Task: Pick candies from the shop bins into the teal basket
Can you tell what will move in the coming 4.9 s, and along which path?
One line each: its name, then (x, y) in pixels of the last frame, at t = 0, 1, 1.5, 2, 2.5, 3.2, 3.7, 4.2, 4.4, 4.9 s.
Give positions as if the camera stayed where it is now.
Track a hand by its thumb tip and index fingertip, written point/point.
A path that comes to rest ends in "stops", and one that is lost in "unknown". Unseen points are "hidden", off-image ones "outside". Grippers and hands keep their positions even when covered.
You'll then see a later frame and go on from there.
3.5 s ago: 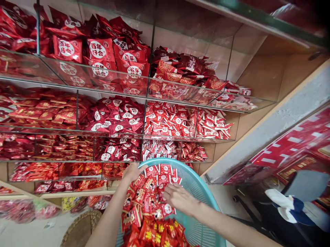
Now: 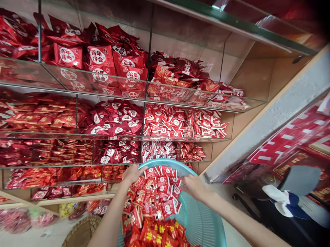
small red and white candy packet: hidden hidden (171, 184) (168, 201) (165, 203) (165, 203) (165, 203) hidden hidden hidden
small red and white candy packet: hidden hidden hidden hidden hidden (176, 123) (178, 120) (165, 204) (163, 202) (162, 199)

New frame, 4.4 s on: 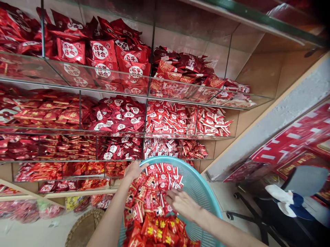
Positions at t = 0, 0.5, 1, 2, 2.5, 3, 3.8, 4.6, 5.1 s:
small red and white candy packet: hidden hidden (171, 121) (173, 151) (180, 188) (175, 190) (174, 187) stops
small red and white candy packet: hidden hidden hidden hidden hidden hidden hidden (173, 127) (188, 159)
right hand: (171, 202)/(167, 201) (168, 195)/(168, 199) (169, 127)/(169, 125) (181, 149)/(182, 153) (182, 180)/(186, 183) (174, 182)/(179, 183) (176, 150)/(176, 153) (173, 127)/(174, 125) (186, 158)/(188, 159)

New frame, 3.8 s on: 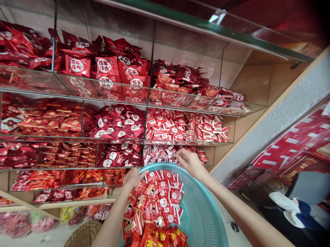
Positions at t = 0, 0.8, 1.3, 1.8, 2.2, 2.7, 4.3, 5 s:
teal plastic basket: (174, 218) (174, 222) (173, 222) (173, 224) (173, 222) (172, 222) (173, 225) (173, 225)
small red and white candy packet: hidden (173, 133) (188, 166) (180, 192) (175, 192) (174, 194) (183, 210) (182, 210)
right hand: (176, 157)/(177, 160) (173, 134)/(174, 132) (187, 165)/(188, 166) (179, 189)/(179, 192) (175, 192)/(176, 191) (174, 189)/(178, 189) (182, 204)/(185, 200) (190, 215)/(180, 200)

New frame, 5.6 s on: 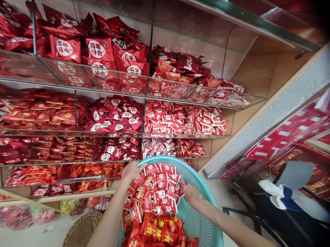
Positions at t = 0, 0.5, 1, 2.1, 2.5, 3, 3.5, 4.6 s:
small red and white candy packet: hidden hidden (168, 120) (176, 179) (172, 183) stops
right hand: (187, 193)/(179, 184) (174, 130)/(174, 131) (164, 122)/(169, 126) (176, 170)/(181, 175) (173, 177)/(178, 180) (176, 172)/(180, 177) (175, 128)/(177, 136) (179, 168)/(183, 173)

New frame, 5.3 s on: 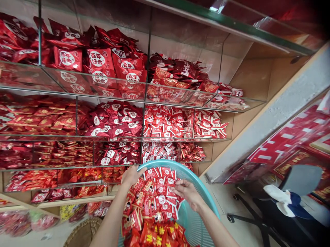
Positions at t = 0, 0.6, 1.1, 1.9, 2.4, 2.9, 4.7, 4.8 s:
small red and white candy packet: hidden hidden (171, 128) (179, 134) (167, 193) (163, 194) stops
small red and white candy packet: hidden hidden hidden hidden hidden hidden (172, 151) (171, 168)
right hand: (174, 185)/(177, 184) (175, 174)/(181, 182) (174, 132)/(172, 128) (184, 134)/(184, 137) (170, 192)/(177, 195) (167, 192)/(172, 196) (176, 151)/(183, 154) (175, 165)/(181, 167)

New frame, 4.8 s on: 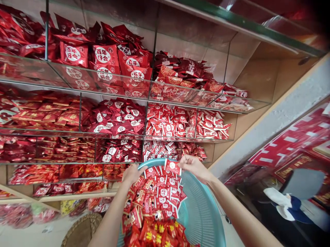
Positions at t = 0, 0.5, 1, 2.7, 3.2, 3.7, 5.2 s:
small red and white candy packet: (173, 167) (182, 173) (159, 166) (157, 169) stops
small red and white candy packet: hidden hidden hidden (181, 141) (171, 181) (169, 179) (167, 179)
right hand: (176, 164)/(182, 166) (186, 167)/(189, 171) (160, 161)/(165, 164) (187, 136)/(187, 139) (173, 173)/(176, 179) (172, 174)/(176, 175) (152, 124)/(153, 121)

